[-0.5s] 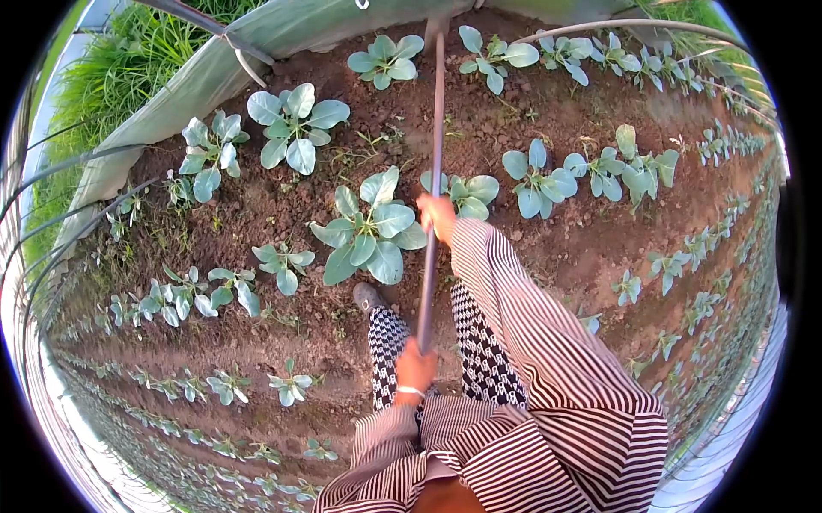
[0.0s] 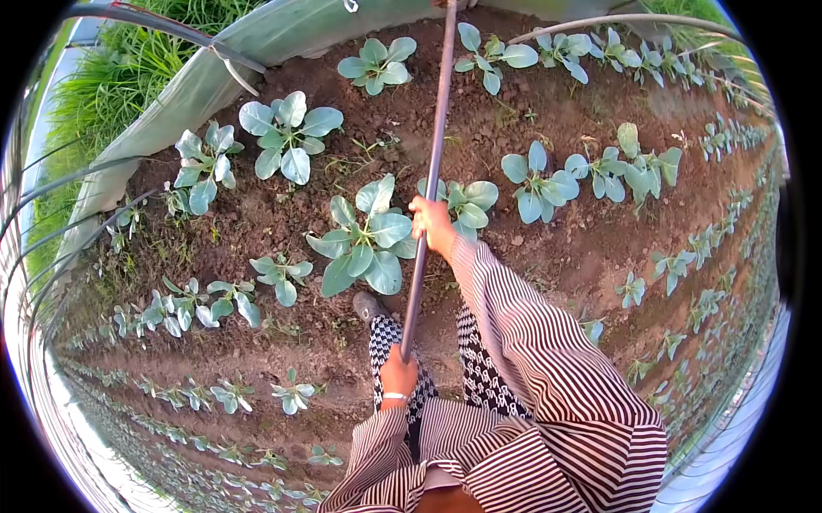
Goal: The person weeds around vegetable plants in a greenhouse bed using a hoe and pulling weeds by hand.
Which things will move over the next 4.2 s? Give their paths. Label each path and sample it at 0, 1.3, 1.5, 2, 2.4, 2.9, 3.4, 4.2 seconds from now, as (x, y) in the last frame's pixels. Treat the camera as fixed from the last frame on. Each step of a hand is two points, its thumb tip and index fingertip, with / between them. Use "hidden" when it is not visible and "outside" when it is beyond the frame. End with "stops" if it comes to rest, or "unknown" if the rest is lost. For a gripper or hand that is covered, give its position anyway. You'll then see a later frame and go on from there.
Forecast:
long-handled hoe: (434, 172) (511, 239) (532, 212) (526, 179) (544, 163) (565, 189) (633, 127) (626, 113)
left hand: (414, 357)/(403, 355) (433, 442)/(424, 440) (473, 395)/(463, 393) (504, 343)/(496, 340) (533, 318)/(524, 314) (542, 370)/(536, 372) (611, 264)/(605, 263) (632, 232)/(626, 230)
right hand: (412, 204)/(416, 210) (475, 283)/(484, 291) (500, 242)/(506, 249) (505, 210)/(507, 215) (530, 191)/(532, 196) (551, 226)/(555, 233) (628, 147)/(632, 155) (616, 128)/(618, 133)

